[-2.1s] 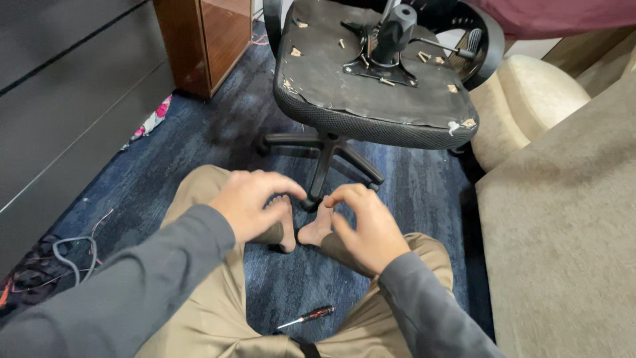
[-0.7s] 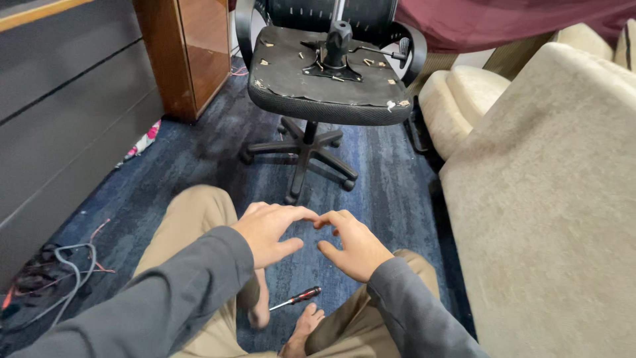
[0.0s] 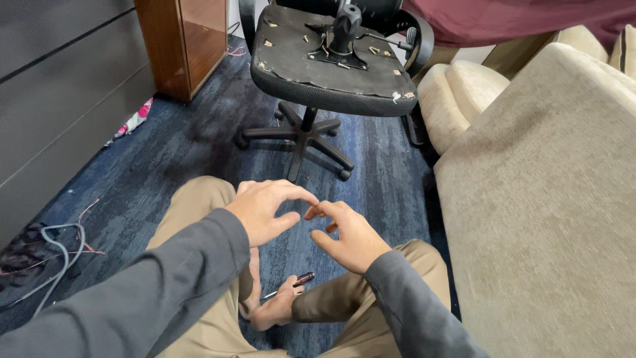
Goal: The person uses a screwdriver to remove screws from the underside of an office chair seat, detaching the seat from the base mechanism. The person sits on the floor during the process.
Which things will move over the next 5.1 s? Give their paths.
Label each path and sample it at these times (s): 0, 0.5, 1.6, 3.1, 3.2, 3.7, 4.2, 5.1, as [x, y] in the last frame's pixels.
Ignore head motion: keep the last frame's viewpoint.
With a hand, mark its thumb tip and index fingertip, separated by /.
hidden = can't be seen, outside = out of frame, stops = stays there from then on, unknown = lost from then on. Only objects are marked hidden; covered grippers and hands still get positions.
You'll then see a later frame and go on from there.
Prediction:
red and black screwdriver: [295, 282] [295, 282] [293, 188] [351, 151] [351, 148] [349, 144] [350, 141] [371, 140]
black office chair with upturned seat: [336, 62] [336, 62] [336, 62] [345, 82] [345, 81] [348, 77] [356, 70] [354, 73]
left hand: [295, 220]/[312, 203] [291, 208]/[302, 197] [293, 190]/[297, 180] [304, 136]/[285, 134] [304, 131]/[286, 135] [309, 120]/[295, 134] [303, 101]/[297, 113] [302, 103]/[299, 113]
right hand: [312, 235]/[308, 215] [318, 243]/[316, 229] [321, 219]/[332, 186] [352, 133]/[353, 129] [351, 133]/[353, 126] [350, 126]/[353, 117] [351, 128]/[353, 120] [378, 111]/[379, 114]

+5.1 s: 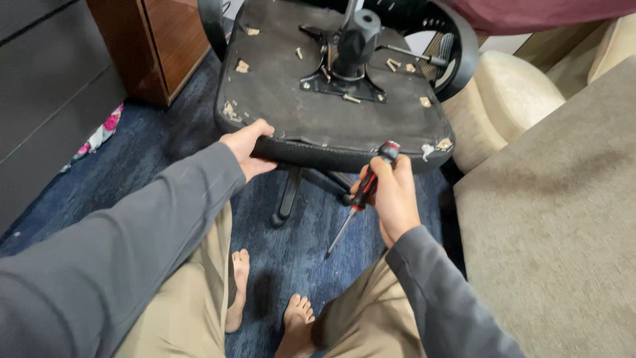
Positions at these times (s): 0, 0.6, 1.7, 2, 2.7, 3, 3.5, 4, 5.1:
red and black screwdriver: [365, 189] [325, 94] [331, 44] [326, 45] [322, 41] [318, 37] [317, 32] stops
black office chair with upturned seat: [342, 89] [327, 77] [311, 90] stops
silver mounting plate screw: [306, 86] [306, 86] [306, 86] [281, 87] [278, 90] [278, 87] [278, 83] stops
left hand: [269, 128]/[267, 137] [272, 144]/[277, 155] [275, 102]/[286, 96] [272, 101]/[284, 96] [270, 102]/[282, 98] [270, 101]/[283, 96] [270, 100]/[282, 95] stops
right hand: [376, 156]/[377, 158] [335, 65]/[337, 65] [331, 31]/[352, 16] [325, 34]/[350, 18] [310, 41]/[325, 26] [305, 39]/[319, 22] [307, 37]/[321, 19] [298, 40]/[319, 20] [298, 37]/[307, 25]

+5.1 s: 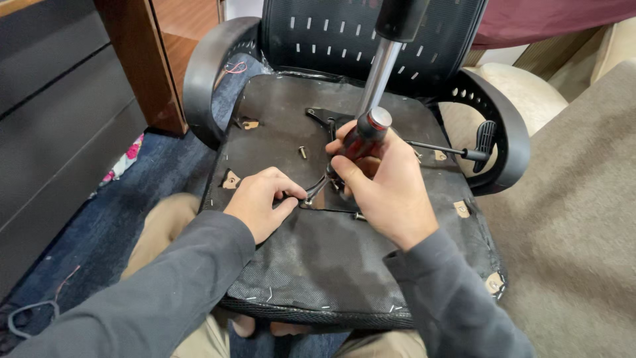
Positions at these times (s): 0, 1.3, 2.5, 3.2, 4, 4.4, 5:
red and black screwdriver: [353, 147] [323, 159] [367, 166] [361, 163] [358, 153] [356, 159] [355, 143]
right hand: [330, 162]/[339, 139] [337, 165]/[345, 148] [357, 175]/[371, 153] [350, 173]/[364, 151] [337, 155]/[356, 147] [343, 162]/[355, 132] [344, 154]/[368, 120]

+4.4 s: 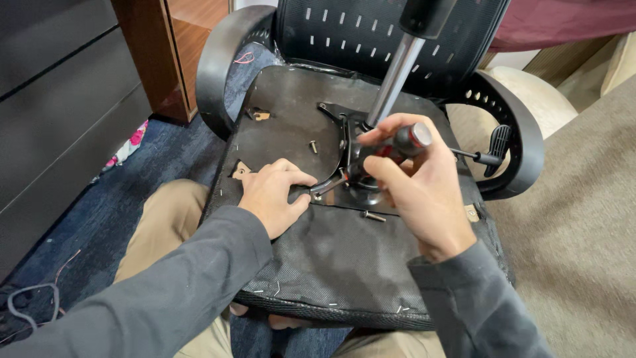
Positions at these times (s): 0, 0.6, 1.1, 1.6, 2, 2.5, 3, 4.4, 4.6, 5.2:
red and black screwdriver: [378, 157] [375, 141] [376, 143] [379, 144] [373, 142] [376, 144] [374, 146] [379, 139] [376, 133] [377, 132]
right hand: [364, 160]/[378, 130] [363, 152]/[390, 119] [351, 149]/[365, 142] [359, 160]/[388, 135] [349, 156]/[368, 135] [353, 146]/[369, 135] [346, 155]/[374, 137] [370, 159]/[385, 129] [354, 143]/[384, 131] [365, 124]/[399, 96]

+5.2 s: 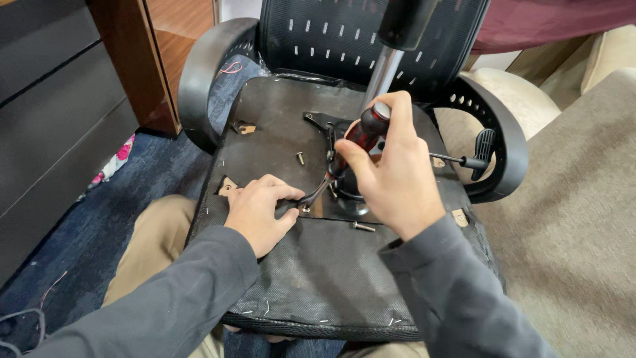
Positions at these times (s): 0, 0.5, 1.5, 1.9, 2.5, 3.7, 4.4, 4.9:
red and black screwdriver: [354, 145] [353, 151] [349, 145] [350, 148] [357, 153] [398, 161] [394, 187] [366, 201]
loose long metal screw: hidden hidden hidden hidden hidden [326, 185] [336, 190] [353, 230]
left hand: [296, 214]/[302, 200] [295, 212]/[302, 198] [293, 213]/[300, 198] [295, 211]/[300, 197] [294, 211]/[301, 198] [294, 209]/[298, 193] [322, 208]/[322, 193] [320, 207]/[318, 196]
right hand: [341, 138]/[372, 110] [354, 163]/[364, 106] [331, 159]/[340, 147] [329, 169]/[327, 148] [327, 167]/[333, 154] [374, 154]/[392, 157] [374, 196]/[381, 196] [359, 219]/[367, 213]

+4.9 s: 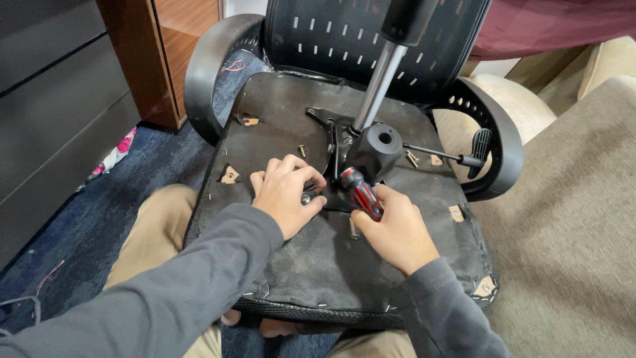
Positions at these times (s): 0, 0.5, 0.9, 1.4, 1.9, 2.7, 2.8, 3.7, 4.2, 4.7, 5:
red and black screwdriver: [367, 199] [395, 211] [379, 212] [376, 208] [378, 209] [365, 213] [335, 220] [245, 269] [241, 277] [243, 284] [233, 285]
black office chair with upturned seat: [347, 197] [347, 197] [347, 197] [345, 199] [327, 186] [309, 184] [309, 184] [300, 187] [298, 185] [294, 189] [289, 189]
left hand: [321, 203]/[319, 192] [288, 191]/[299, 187] [236, 202]/[238, 189] [216, 242]/[189, 220] [243, 275]/[221, 239] [239, 250]/[251, 241] [242, 249]/[254, 239] [218, 283]/[228, 263] [212, 312]/[221, 271] [215, 305]/[218, 280] [208, 302]/[214, 284]
right hand: [359, 216]/[368, 210] [384, 225]/[392, 221] [368, 224]/[378, 213] [368, 221]/[378, 207] [376, 221]/[379, 205] [344, 227]/[352, 205] [318, 235]/[324, 209] [219, 289]/[230, 281] [220, 296]/[239, 282] [222, 304]/[242, 281] [217, 301]/[224, 277]

